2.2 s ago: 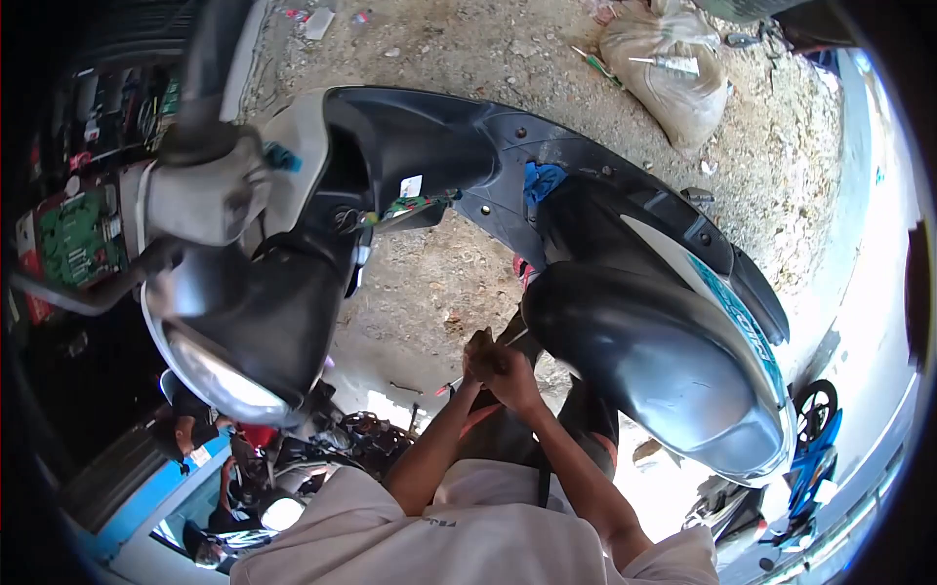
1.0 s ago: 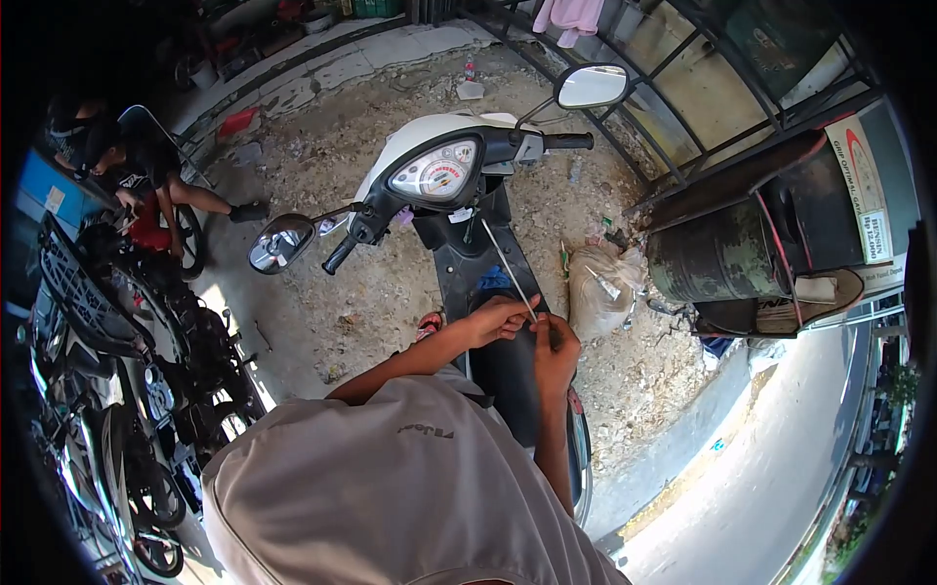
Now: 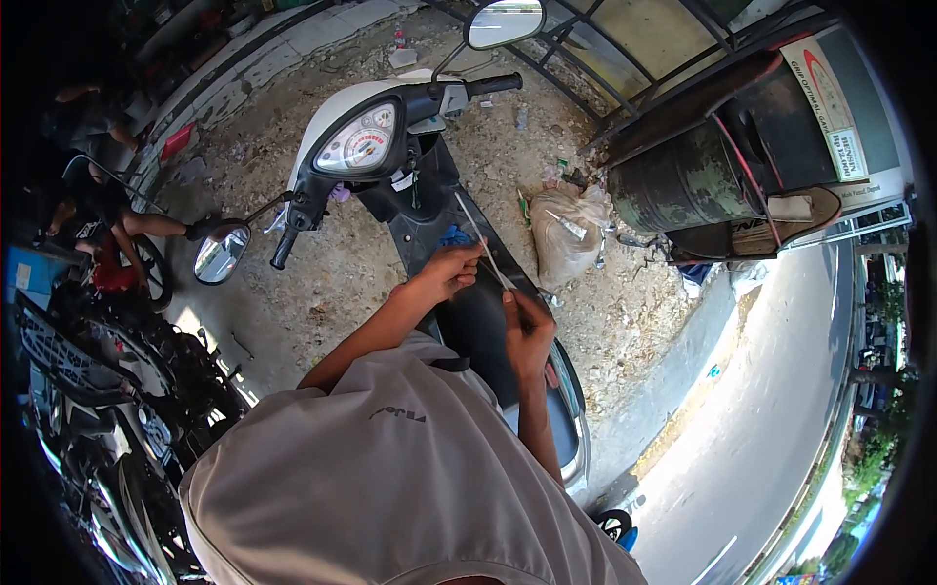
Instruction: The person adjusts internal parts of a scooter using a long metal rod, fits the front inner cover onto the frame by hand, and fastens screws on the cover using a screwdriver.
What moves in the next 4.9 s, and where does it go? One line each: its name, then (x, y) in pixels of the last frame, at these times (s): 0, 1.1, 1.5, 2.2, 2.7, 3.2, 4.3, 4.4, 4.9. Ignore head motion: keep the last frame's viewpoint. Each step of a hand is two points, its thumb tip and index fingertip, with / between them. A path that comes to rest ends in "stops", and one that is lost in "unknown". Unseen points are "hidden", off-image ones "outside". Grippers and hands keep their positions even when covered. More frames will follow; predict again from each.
long screwdriver with red handle: (489, 257) (494, 281) (493, 279) (491, 280) (484, 287) (448, 289) (441, 190) (439, 187) (424, 197)
left hand: (484, 248)/(487, 250) (459, 216)/(456, 233) (456, 213)/(456, 230) (459, 219)/(456, 235) (457, 226)/(456, 236) (427, 233)/(433, 234) (413, 151)/(426, 149) (412, 150)/(425, 148) (420, 143)/(416, 168)
right hand: (507, 300)/(513, 294) (522, 318)/(523, 321) (519, 313)/(523, 315) (519, 317)/(521, 318) (507, 323)/(514, 326) (471, 339)/(468, 312) (457, 227)/(453, 209) (451, 218)/(448, 200) (410, 157)/(406, 141)

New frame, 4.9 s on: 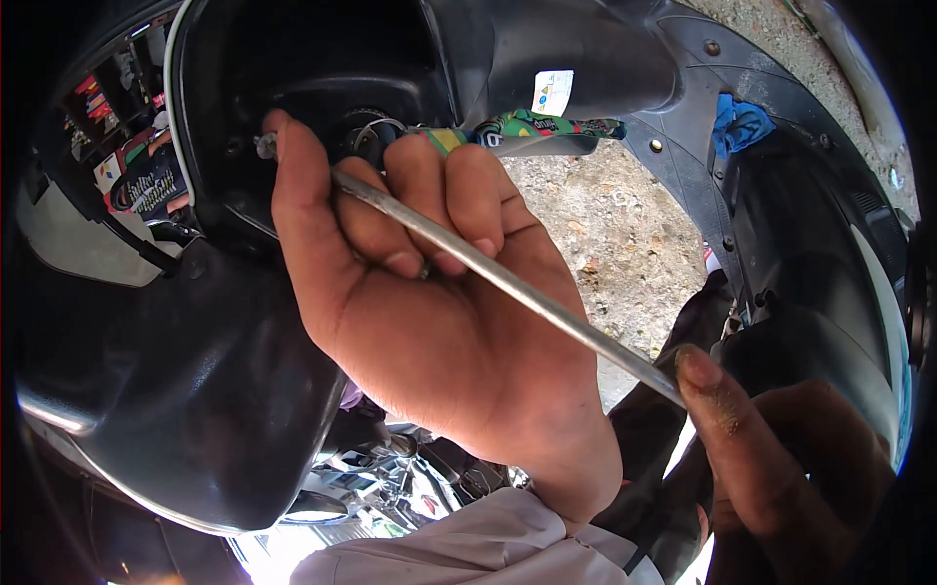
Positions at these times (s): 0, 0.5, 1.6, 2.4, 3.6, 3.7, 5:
long screwdriver with red handle: (549, 310) (580, 240) (460, 408) (717, 296) (677, 330) (648, 356) (549, 366)
small metal screw: (265, 145) (272, 148) (164, 183) hidden hidden hidden hidden
left hand: (275, 164)/(372, 279) (251, 186)/(292, 189) (382, 299)/(432, 170) (548, 132)/(586, 131) (517, 146)/(603, 119) (503, 140)/(568, 139) (411, 163)/(449, 193)
right hand: (342, 213)/(305, 150) (756, 432)/(739, 395) (601, 536)/(559, 458) (765, 405)/(785, 373) (759, 429)/(724, 437) (728, 531)/(731, 485) (640, 532)/(673, 497)

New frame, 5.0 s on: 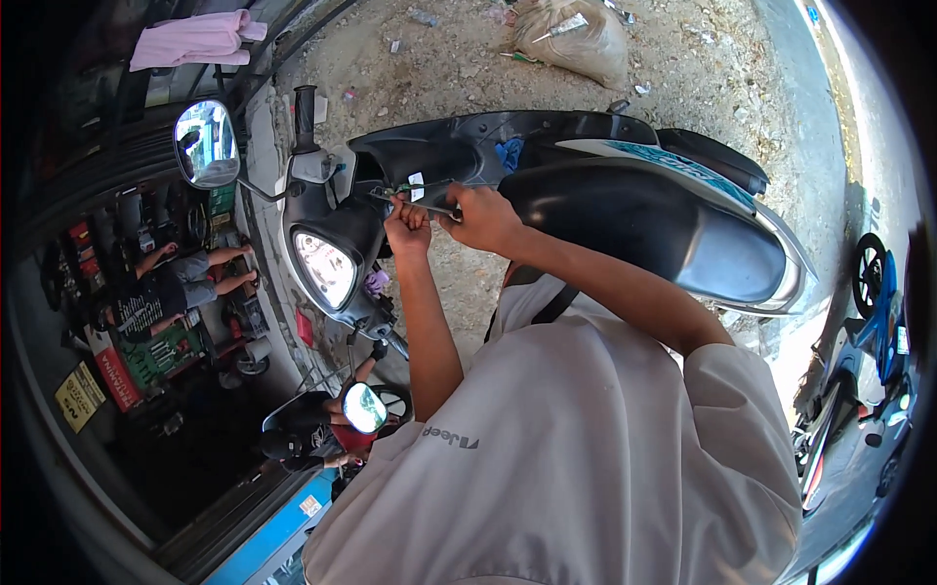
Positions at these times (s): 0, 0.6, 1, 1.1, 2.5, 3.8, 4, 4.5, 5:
long screwdriver with red handle: (427, 208) (427, 242) (443, 225) (445, 221) (459, 205) (439, 213) (448, 203) (431, 206) (427, 208)
left hand: (389, 194)/(399, 195) (379, 225)/(391, 226) (393, 219)/(400, 220) (392, 217)/(400, 219) (382, 196)/(396, 196) (363, 205)/(382, 200) (368, 197)/(385, 199) (370, 211)/(386, 198) (357, 208)/(370, 205)
right hand: (456, 210)/(456, 202) (466, 265)/(464, 246) (487, 235)/(484, 228) (497, 230)/(492, 212) (498, 211)/(491, 190) (480, 220)/(483, 203) (483, 210)/(483, 190) (491, 215)/(491, 203) (484, 223)/(486, 209)

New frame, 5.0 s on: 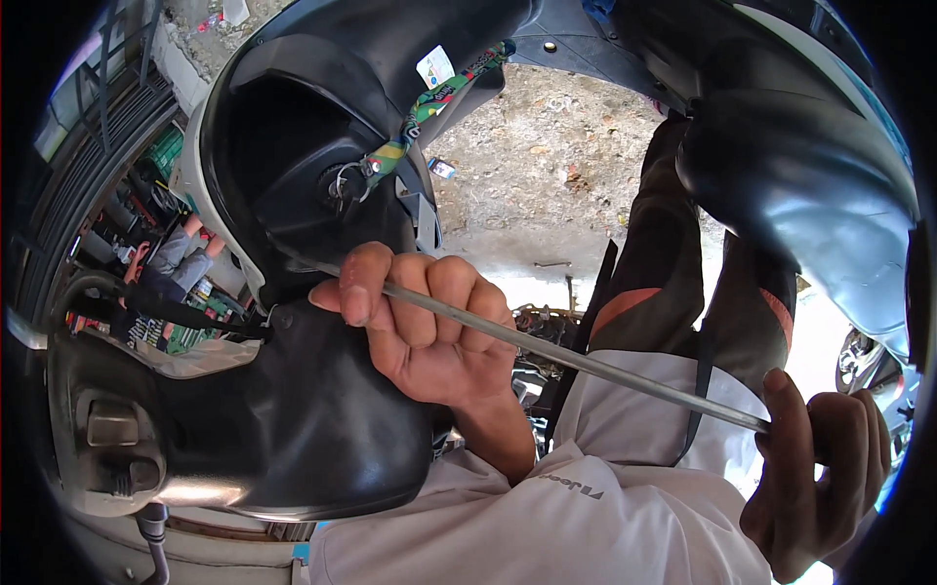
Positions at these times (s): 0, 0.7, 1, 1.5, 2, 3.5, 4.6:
long screwdriver with red handle: (600, 369) (531, 376) (515, 388) (594, 390) (609, 397) (645, 98) (724, 28)
left hand: (306, 293)/(341, 319) (318, 333)/(379, 356) (323, 344)/(382, 363) (323, 322)/(375, 334) (363, 332)/(401, 348) (620, 192)/(648, 185) outside
right hand: (769, 434)/(786, 374) (767, 486)/(767, 418) (730, 445)/(737, 404) (800, 465)/(803, 427) (790, 468)/(801, 474) (687, 242)/(700, 234) (855, 158)/(825, 78)

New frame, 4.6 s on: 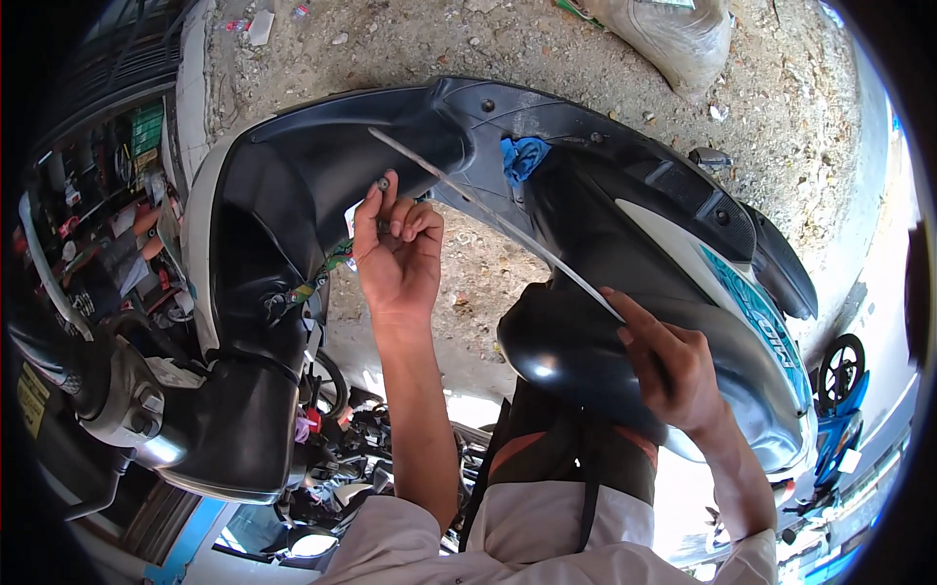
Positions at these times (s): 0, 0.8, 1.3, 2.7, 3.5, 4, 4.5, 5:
long screwdriver with red handle: (545, 253) (554, 245) (519, 246) (388, 109) (382, 164) (374, 167) (375, 152) (376, 163)
small metal screw: (382, 183) (398, 155) (387, 160) (270, 134) (246, 133) (236, 139) stops
left hand: (376, 192)/(394, 179) (382, 160)/(401, 155) (376, 162)/(392, 157) (271, 133)/(280, 126) (301, 154)/(312, 142) (301, 152)/(315, 138) (324, 144)/(338, 141) (328, 148)/(342, 148)
right hand: (639, 346)/(618, 293) (670, 347)/(638, 284) (632, 349)/(594, 283) (455, 104)/(426, 103) (433, 178)/(426, 160) (431, 198)/(428, 171) (428, 177)/(436, 171) (431, 188)/(431, 177)

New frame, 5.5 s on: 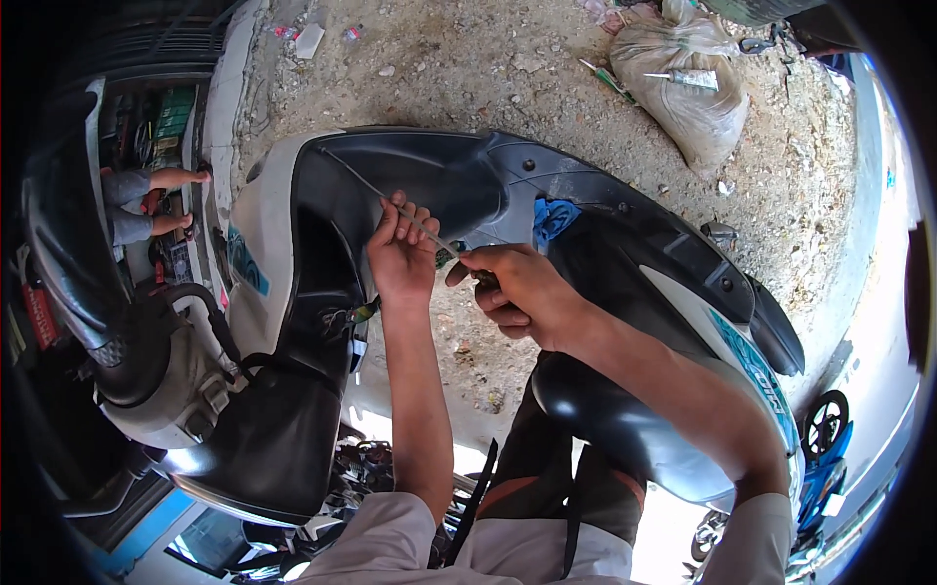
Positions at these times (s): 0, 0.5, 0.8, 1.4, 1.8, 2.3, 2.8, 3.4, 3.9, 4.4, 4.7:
long screwdriver with red handle: (426, 231) (442, 215) (451, 215) (461, 212) (461, 213) (456, 235) (425, 227) (438, 213) (443, 217) (451, 215) (441, 198)
left hand: (383, 198)/(399, 201) (403, 184)/(412, 187) (409, 181)/(416, 184) (410, 178)/(413, 184) (415, 184)/(416, 190) (409, 201)/(413, 199) (379, 192)/(383, 193) (401, 188)/(408, 195) (395, 191)/(410, 193) (404, 187)/(415, 193) (411, 188)/(428, 184)
right hand: (473, 259)/(465, 279) (490, 271)/(486, 243) (620, 313)/(637, 317) (615, 314)/(635, 315) (630, 335)/(643, 308) (638, 310)/(651, 270) (466, 295)/(478, 250) (517, 272)/(488, 227) (503, 272)/(487, 231) (507, 263)/(500, 237) (515, 262)/(490, 213)

